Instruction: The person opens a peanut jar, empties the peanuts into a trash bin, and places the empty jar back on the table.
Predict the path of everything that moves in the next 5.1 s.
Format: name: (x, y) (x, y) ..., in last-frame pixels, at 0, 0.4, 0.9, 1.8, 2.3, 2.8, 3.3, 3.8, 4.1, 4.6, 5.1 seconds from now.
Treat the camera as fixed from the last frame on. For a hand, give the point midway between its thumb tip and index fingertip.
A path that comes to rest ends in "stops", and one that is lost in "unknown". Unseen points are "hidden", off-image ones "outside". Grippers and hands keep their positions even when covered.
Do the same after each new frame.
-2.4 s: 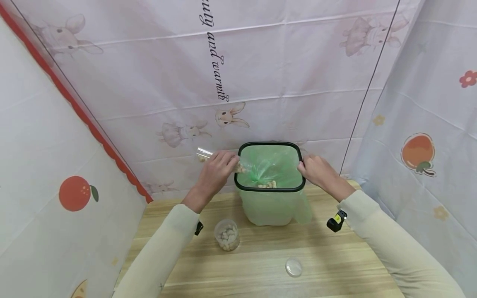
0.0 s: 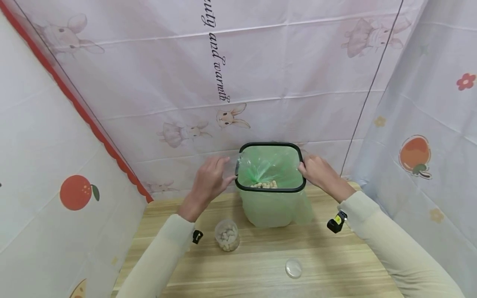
tall narrow clear jar: (225, 167) (224, 173) (226, 185) (246, 220) (256, 233) (260, 236) stops
left hand: (229, 168) (226, 174) (225, 188) (245, 214) (254, 226) (257, 232) (259, 234) (258, 233) (259, 232) (253, 236) (235, 237)

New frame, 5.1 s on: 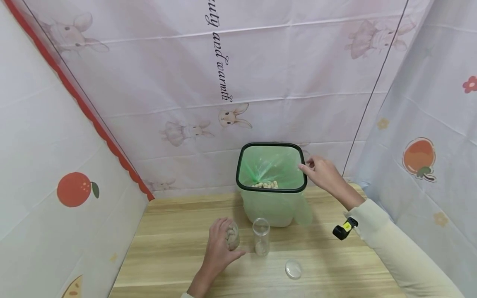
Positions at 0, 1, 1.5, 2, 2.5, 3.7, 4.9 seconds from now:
wide clear jar of peanuts: (230, 237) (227, 236) (227, 236) (227, 237) (227, 239) (223, 246) (224, 250)
wide translucent screw lid: (229, 231) (225, 231) (226, 232) (226, 233) (228, 234) (225, 241) (229, 243)
left hand: (236, 236) (221, 233) (225, 234) (225, 236) (225, 238) (220, 245) (224, 247)
right hand: (299, 164) (284, 169) (267, 186) (257, 199) (249, 209) (231, 234) (225, 242)

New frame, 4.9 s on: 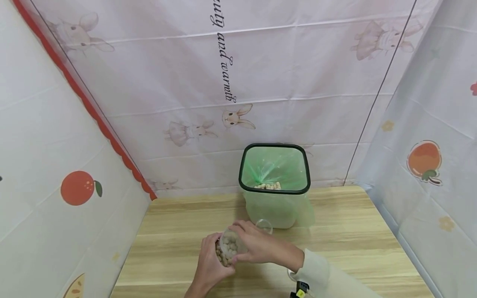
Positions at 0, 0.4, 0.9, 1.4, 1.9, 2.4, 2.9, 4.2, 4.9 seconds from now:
wide translucent screw lid: (232, 244) (233, 245) (234, 244) (234, 243) (235, 246) (238, 247) (240, 249) (238, 237) (242, 239)
right hand: (227, 243) (226, 243) (227, 244) (227, 243) (229, 246) (232, 248) (234, 251) (230, 236) (233, 240)

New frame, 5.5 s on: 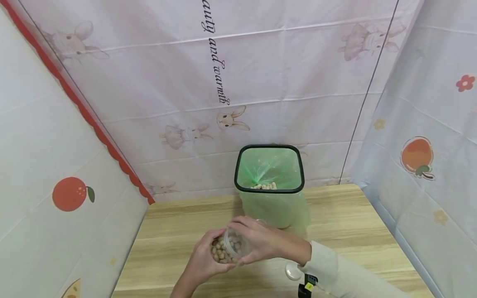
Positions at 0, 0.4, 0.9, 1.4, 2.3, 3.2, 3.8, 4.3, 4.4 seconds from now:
wide translucent screw lid: (236, 243) (234, 235) (233, 234) (235, 239) (234, 234) (236, 238) (235, 238) (234, 233) (235, 233)
left hand: (227, 246) (225, 240) (224, 238) (226, 244) (226, 240) (228, 243) (227, 243) (227, 237) (227, 236)
right hand: (229, 244) (225, 234) (227, 234) (230, 241) (226, 233) (229, 241) (227, 240) (228, 233) (229, 234)

